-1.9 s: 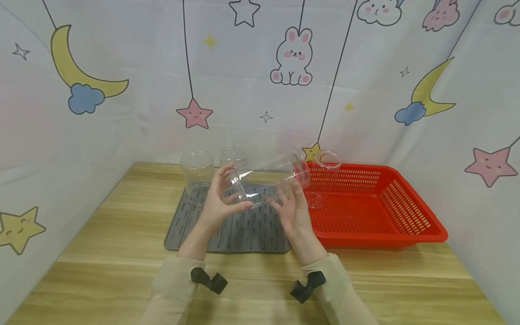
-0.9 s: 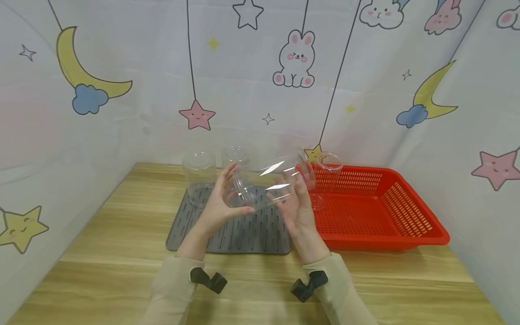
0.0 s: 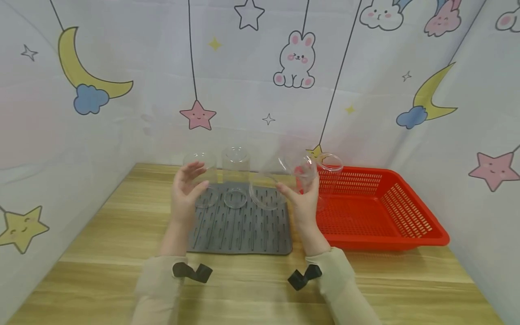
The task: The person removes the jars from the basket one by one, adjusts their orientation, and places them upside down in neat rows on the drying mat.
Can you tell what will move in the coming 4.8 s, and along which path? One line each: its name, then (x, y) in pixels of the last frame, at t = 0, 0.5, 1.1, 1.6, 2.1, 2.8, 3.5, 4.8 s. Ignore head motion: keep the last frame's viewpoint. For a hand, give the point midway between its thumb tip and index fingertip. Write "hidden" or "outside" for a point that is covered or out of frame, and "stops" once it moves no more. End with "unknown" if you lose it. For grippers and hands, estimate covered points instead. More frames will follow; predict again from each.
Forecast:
wide clear plastic jar: (282, 179) (273, 184) (269, 185) stops
left hand: (201, 172) (186, 173) (179, 175) (176, 176) (174, 176) (176, 176) (170, 180) (170, 181)
right hand: (289, 170) (276, 174) (272, 175) (269, 175) (270, 176) (287, 169) (336, 163) (319, 178)

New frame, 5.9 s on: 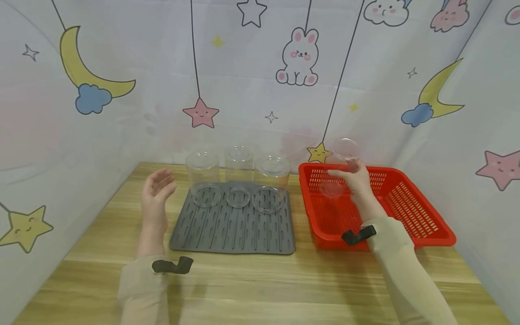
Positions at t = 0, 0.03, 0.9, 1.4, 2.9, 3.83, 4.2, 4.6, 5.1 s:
tall narrow clear plastic jar: (340, 168) (340, 166) (304, 153) (289, 171) (271, 191) (254, 178) (253, 174) (263, 176) (270, 181)
left hand: (170, 176) (170, 175) (205, 173) (229, 180) (243, 189) (223, 181) (219, 178) (228, 180) (236, 183)
right hand: (333, 162) (334, 160) (299, 152) (275, 168) (255, 191) (298, 165) (305, 171) (299, 174) (294, 173)

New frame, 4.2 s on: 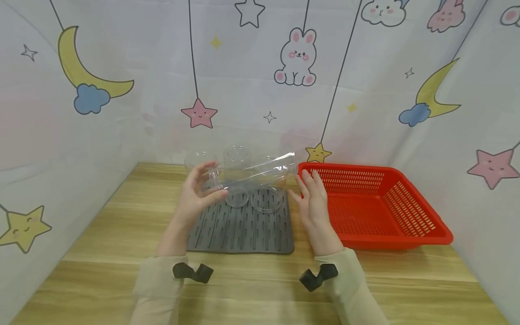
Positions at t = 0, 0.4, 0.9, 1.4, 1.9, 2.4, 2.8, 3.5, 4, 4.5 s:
tall narrow clear plastic jar: (252, 173) (261, 175) (268, 181) (268, 180) (257, 179) (237, 179) (216, 185) (196, 202) (191, 206) (189, 207)
left hand: (218, 177) (227, 180) (234, 183) (231, 183) (203, 177) (182, 177) (171, 182) (166, 191) (168, 193) (168, 195)
right hand: (304, 171) (297, 174) (292, 173) (291, 169) (279, 163) (251, 162) (219, 167) (195, 183) (189, 188) (186, 188)

